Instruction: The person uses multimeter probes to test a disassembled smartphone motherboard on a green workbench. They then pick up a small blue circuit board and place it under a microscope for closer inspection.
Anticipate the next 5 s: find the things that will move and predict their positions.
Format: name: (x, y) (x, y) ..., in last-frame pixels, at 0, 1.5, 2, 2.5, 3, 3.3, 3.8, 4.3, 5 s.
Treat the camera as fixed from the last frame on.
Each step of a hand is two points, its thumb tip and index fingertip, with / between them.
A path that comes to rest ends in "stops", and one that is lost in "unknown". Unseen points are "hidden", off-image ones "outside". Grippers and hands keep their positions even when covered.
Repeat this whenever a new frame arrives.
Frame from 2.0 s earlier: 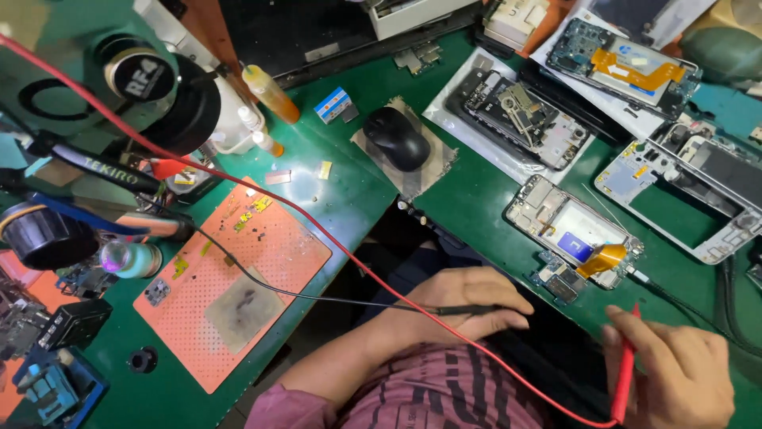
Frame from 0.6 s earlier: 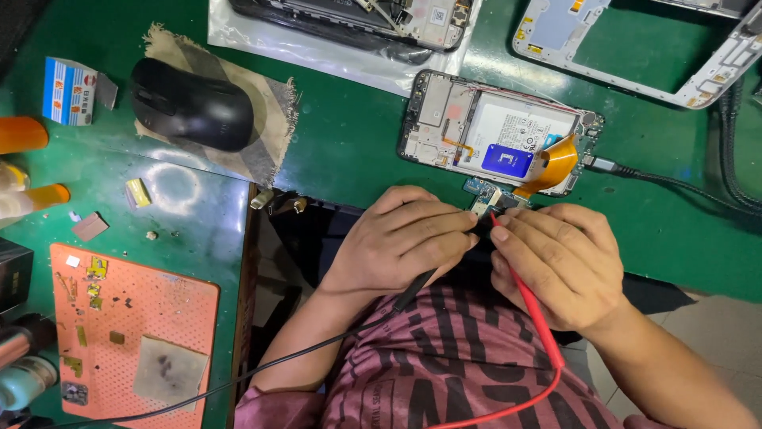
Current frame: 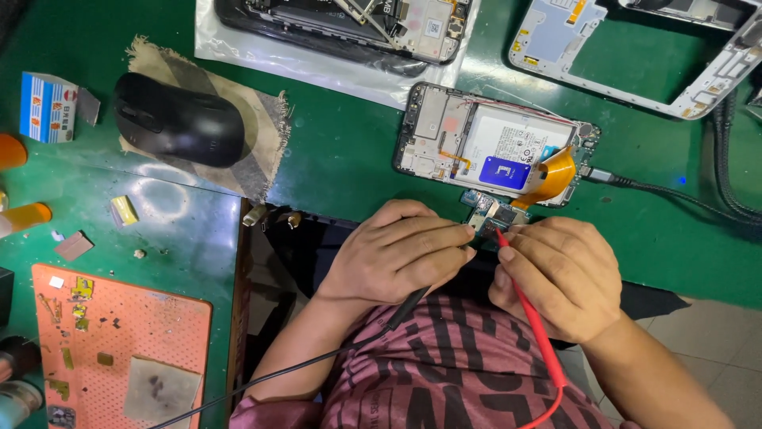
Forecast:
red multimeter probe: (532, 313) (538, 317) (535, 294) (535, 301) (535, 304) (534, 307) (534, 306) stops
black multimeter probe: (418, 294) (420, 299) (416, 308) (419, 305) (418, 306) stops
left hand: (474, 255)/(466, 252) (475, 257)/(469, 261) (458, 282)/(456, 284) (454, 282)/(454, 285) (455, 282)/(452, 291) (455, 284)/(453, 291) stops

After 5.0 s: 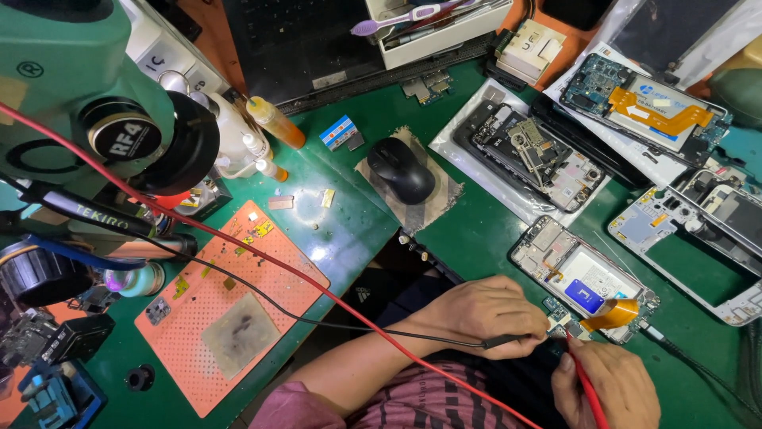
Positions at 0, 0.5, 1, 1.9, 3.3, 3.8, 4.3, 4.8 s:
red multimeter probe: (588, 387) (593, 398) (590, 380) (596, 376) (629, 346) (625, 340) (625, 333) (614, 323)
black multimeter probe: (506, 338) (505, 339) (504, 336) (508, 333) (503, 331) (501, 328) (498, 326) (495, 327)
left hand: (540, 329)/(538, 333) (547, 326)/(545, 328) (554, 329)/(553, 321) (556, 327)/(553, 322) (540, 309)/(543, 316) (542, 307)/(540, 309) (530, 293)/(527, 305) (526, 291)/(522, 306)
right hand: (567, 358)/(573, 338) (569, 353)/(579, 343) (571, 343)/(578, 331) (574, 337)/(579, 326) (586, 316)/(587, 313) (581, 312)/(581, 309) (578, 308)/(581, 306) (580, 306)/(581, 306)

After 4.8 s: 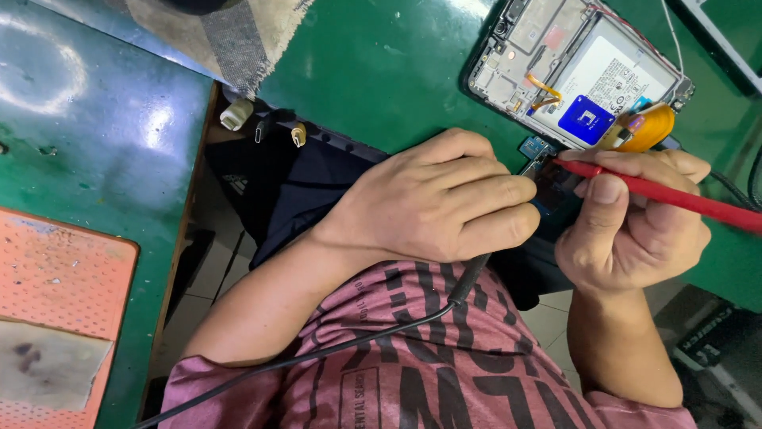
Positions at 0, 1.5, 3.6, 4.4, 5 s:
red multimeter probe: (673, 198) (668, 202) hidden (639, 167) (647, 173)
black multimeter probe: (474, 268) (473, 269) (501, 308) (500, 298) (503, 309)
left hand: (523, 185)/(516, 212) (513, 184)/(513, 214) (542, 318)/(544, 307) (548, 286)/(550, 297) (553, 297)/(558, 309)
right hand: (611, 177)/(599, 163) (594, 177)/(584, 160) (565, 97)/(552, 99) (594, 156)/(593, 147) (597, 165)/(596, 146)

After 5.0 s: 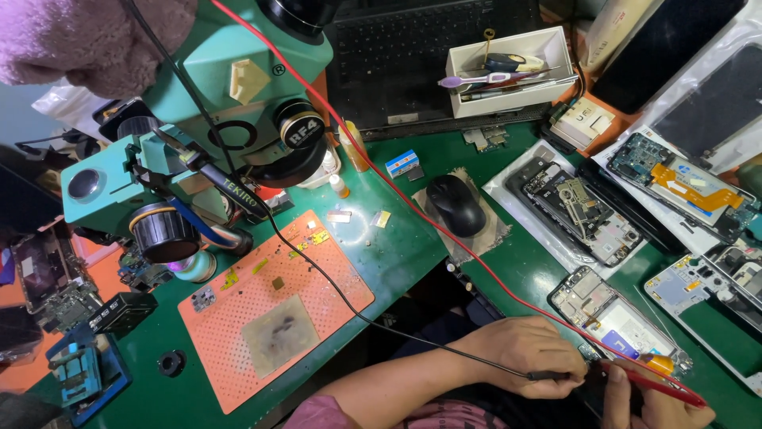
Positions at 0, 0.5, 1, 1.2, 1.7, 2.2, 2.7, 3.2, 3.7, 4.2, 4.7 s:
black multimeter probe: (550, 375) (551, 375) (551, 373) (548, 369) (544, 369) (541, 362) stops
left hand: (577, 375)/(578, 378) (578, 374)/(578, 375) (578, 374)/(577, 375) (575, 372)/(574, 374) (583, 358)/(583, 361) (585, 347)/(583, 349) (582, 340)/(581, 345) (575, 334)/(572, 343) (571, 332)/(568, 342) (572, 332)/(569, 343) (577, 338)/(570, 343)
right hand: (618, 362)/(621, 359) (620, 363)/(624, 360) (619, 362)/(623, 360) (616, 365)/(626, 374) (626, 361)/(617, 356) (618, 353)/(616, 351) (615, 352)/(615, 351) (616, 350)/(628, 352) (613, 351)/(617, 351) (614, 352)/(623, 354) (615, 352)/(624, 354)

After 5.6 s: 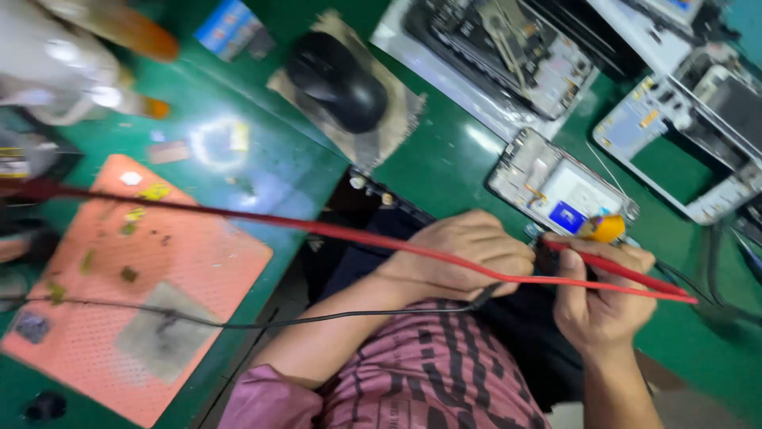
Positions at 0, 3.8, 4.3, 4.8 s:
red multimeter probe: (617, 269) hidden hidden (592, 256)
black multimeter probe: (486, 294) (498, 291) (509, 297) (501, 285)
left hand: (513, 265)/(512, 282) (514, 296)/(539, 276) (537, 300)/(542, 300) (543, 308)/(550, 290)

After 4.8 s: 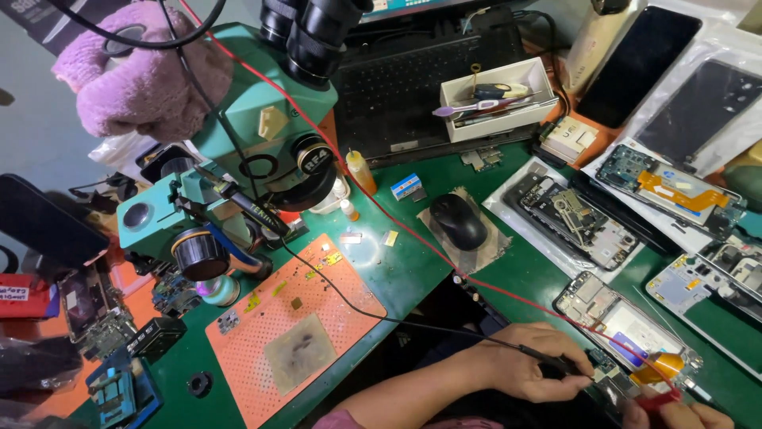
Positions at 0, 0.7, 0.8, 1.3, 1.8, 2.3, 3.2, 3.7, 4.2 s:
red multimeter probe: (657, 400) (601, 357) (599, 349) (586, 324) (586, 323) (588, 325) (462, 367) (392, 371) (470, 369)
black multimeter probe: (550, 360) (545, 327) (547, 322) (539, 317) (541, 311) (543, 313) (443, 357) hidden hidden
left hand: (583, 383)/(590, 372) (592, 371)/(598, 363) (592, 362)/(594, 357) (580, 338)/(572, 339) (588, 335)/(565, 346) (588, 337)/(569, 343) (470, 369)/(452, 374) (400, 379)/(374, 382) (613, 428)/(622, 406)
right hand: (633, 393)/(643, 391) (598, 400)/(610, 372) (600, 404)/(611, 374) (626, 409)/(621, 403) (622, 386)/(621, 369) (616, 364)/(620, 353) (702, 395)/(719, 388) (697, 389)/(705, 382) (690, 383)/(701, 382)

